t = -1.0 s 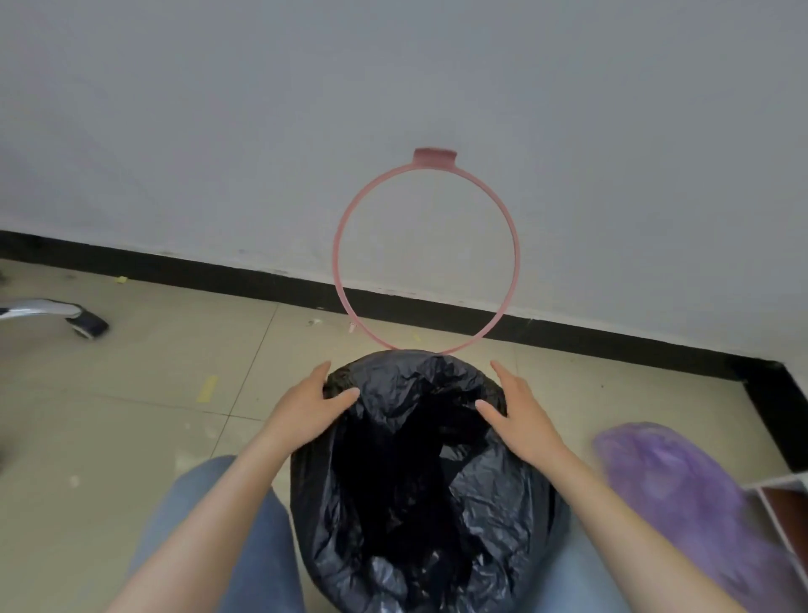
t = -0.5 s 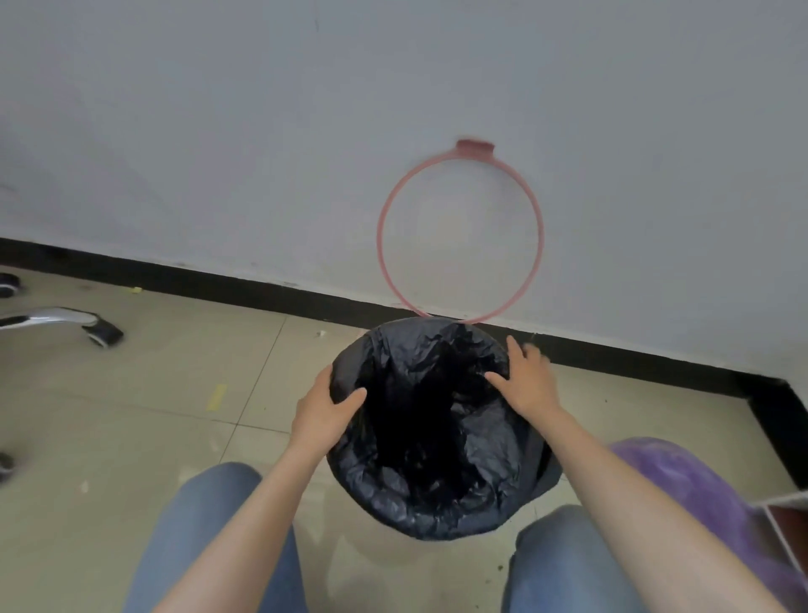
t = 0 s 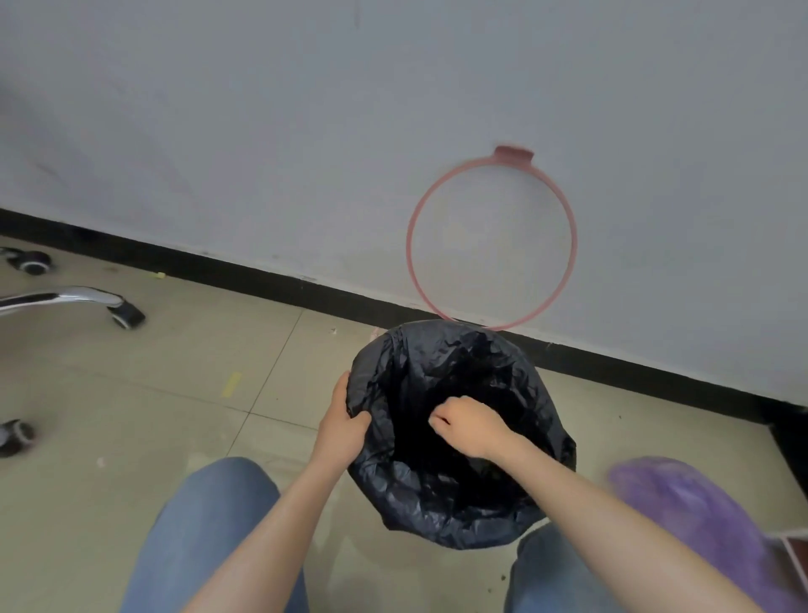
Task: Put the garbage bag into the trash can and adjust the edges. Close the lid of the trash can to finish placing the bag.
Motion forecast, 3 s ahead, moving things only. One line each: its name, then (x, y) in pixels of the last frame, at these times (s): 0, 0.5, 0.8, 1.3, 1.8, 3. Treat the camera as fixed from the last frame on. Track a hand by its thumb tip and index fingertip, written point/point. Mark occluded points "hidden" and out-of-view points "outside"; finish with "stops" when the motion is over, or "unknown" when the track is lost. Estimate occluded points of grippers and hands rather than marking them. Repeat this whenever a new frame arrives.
trash can lined with black garbage bag: (457, 436) (457, 437) (457, 435) (459, 432) (458, 430) (458, 370)
pink ring lid: (491, 243) (489, 243) (488, 242) (487, 243) (485, 236) (457, 365)
left hand: (367, 409)/(361, 366) (368, 414)/(358, 371) (365, 416)/(354, 372) (365, 419)/(353, 381) (359, 412)/(347, 383) (394, 405)/(383, 368)
right hand: (427, 413)/(433, 416) (416, 389)/(404, 376) (420, 421)/(420, 411) (422, 454)/(428, 460) (535, 284)/(547, 279) (446, 452)/(440, 420)

